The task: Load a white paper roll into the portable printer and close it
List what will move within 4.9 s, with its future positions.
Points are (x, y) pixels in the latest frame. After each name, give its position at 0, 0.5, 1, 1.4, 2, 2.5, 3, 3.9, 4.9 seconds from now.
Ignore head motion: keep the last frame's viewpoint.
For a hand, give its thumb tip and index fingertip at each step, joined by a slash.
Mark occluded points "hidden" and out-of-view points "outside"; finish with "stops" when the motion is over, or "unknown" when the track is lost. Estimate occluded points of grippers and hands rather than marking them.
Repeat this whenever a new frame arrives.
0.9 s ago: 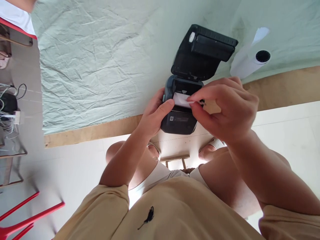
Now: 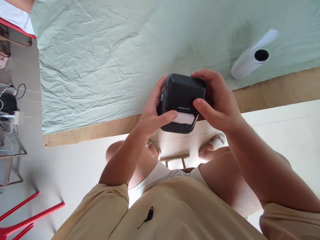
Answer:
thin white paper roll with wide black core: (250, 63) (250, 63) (250, 63) (250, 63) (250, 63) (250, 63) (250, 63) (247, 68) (178, 102)
thick white paper roll with small core: hidden hidden hidden (184, 95) (189, 103) (230, 78) (214, 77) stops
left hand: (175, 113)/(172, 79) (161, 89)/(176, 86) (158, 80)/(164, 95) (172, 88)/(174, 90) (178, 94)/(181, 95) (171, 86)/(176, 89) (173, 86)/(176, 89) (172, 88)/(177, 88) (171, 90)/(177, 88)
right hand: (193, 104)/(193, 77) (188, 107)/(188, 81) (185, 112)/(191, 75) (219, 81)/(223, 81) (193, 109)/(185, 99) (204, 84)/(212, 77) (238, 76)/(256, 48) (232, 82)/(248, 47) (179, 107)/(182, 113)

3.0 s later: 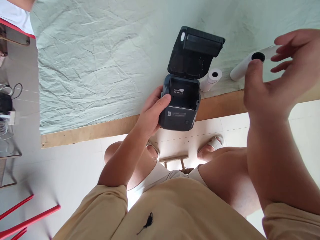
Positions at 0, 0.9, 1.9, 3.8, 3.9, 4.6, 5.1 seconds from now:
thin white paper roll with wide black core: (246, 67) (245, 70) (175, 103) (178, 105) (180, 99) (263, 73) (247, 69)
left hand: (172, 87)/(176, 90) (172, 88)/(176, 88) (171, 90)/(177, 89) (154, 80)/(171, 96) (157, 81)/(174, 94) (169, 87)/(175, 98) (167, 87)/(173, 95)
right hand: (235, 77)/(252, 51) (230, 84)/(244, 50) (179, 108)/(181, 114) (197, 98)/(213, 90) (214, 80)/(226, 87) (252, 69)/(230, 55) (229, 69)/(236, 52)

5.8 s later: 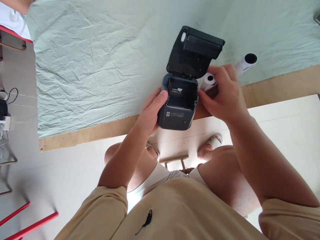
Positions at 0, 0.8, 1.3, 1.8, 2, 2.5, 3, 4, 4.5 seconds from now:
thick white paper roll with small core: (207, 82) (178, 95) (180, 102) hidden hidden hidden hidden (205, 100) (207, 79)
left hand: (166, 87)/(174, 94) (168, 87)/(174, 95) (178, 112)/(166, 75) (173, 101)/(169, 81) (176, 95)/(174, 88) (155, 79)/(173, 90) (151, 76)/(166, 94) (171, 87)/(175, 94) (169, 88)/(172, 93)
right hand: (199, 92)/(199, 72) (188, 93)/(184, 100) (201, 92)/(213, 61) (184, 105)/(186, 79) (182, 107)/(185, 80) (191, 100)/(187, 76) (183, 107)/(186, 77) (200, 103)/(193, 90) (197, 92)/(203, 75)

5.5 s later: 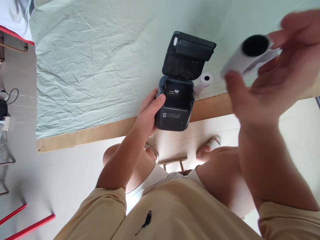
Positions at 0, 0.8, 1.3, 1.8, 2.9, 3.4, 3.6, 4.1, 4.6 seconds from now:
thin white paper roll with wide black core: (246, 57) (177, 101) hidden hidden (177, 98) (180, 107) (259, 58) (241, 66) (237, 68)
left hand: (166, 89)/(170, 94) (175, 106)/(167, 82) (173, 100)/(169, 91) (156, 83)/(168, 92) (166, 90)/(171, 96) (167, 94)/(174, 96) (167, 91)/(173, 93) (168, 89)/(173, 91) (168, 88)/(172, 91)
right hand: (226, 80)/(255, 32) (201, 90)/(205, 76) (180, 103)/(202, 115) unknown

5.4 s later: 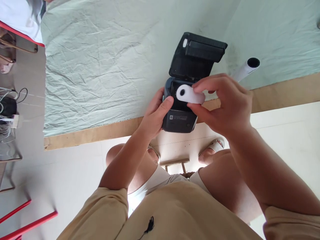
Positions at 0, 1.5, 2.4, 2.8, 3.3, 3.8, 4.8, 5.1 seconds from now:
thin white paper roll with wide black core: (246, 69) (246, 69) (246, 69) (246, 69) (246, 69) (246, 69) (207, 87) (184, 95)
thick white paper roll with small core: (190, 95) hidden hidden (187, 98) (200, 104) (211, 82) (209, 82) (208, 82)
left hand: (174, 90)/(178, 91) (176, 105)/(178, 92) (158, 82)/(171, 98) (174, 90)/(180, 98) (173, 90)/(179, 98) (169, 88)/(175, 96) (172, 91)/(175, 91) (177, 97)/(178, 93)
right hand: (192, 100)/(191, 96) (185, 111)/(187, 84) unknown

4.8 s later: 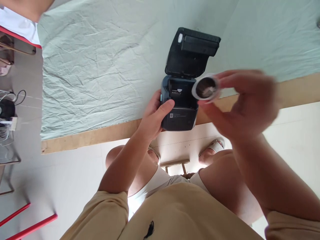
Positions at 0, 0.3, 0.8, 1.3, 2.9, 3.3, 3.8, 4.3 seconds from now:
thin white paper roll with wide black core: (206, 89) (183, 97) (182, 97) (183, 105) hidden (181, 106) (186, 102) (272, 62)
left hand: (171, 93)/(174, 93) (177, 99)/(177, 94) (178, 99)/(178, 95) (180, 111)/(168, 80) unknown
right hand: (203, 95)/(214, 82) (193, 92)/(188, 100) (194, 94)/(185, 91) (203, 97)/(201, 89) (185, 113)/(211, 115) (200, 99)/(226, 119) (189, 105)/(186, 100) (249, 60)/(252, 63)

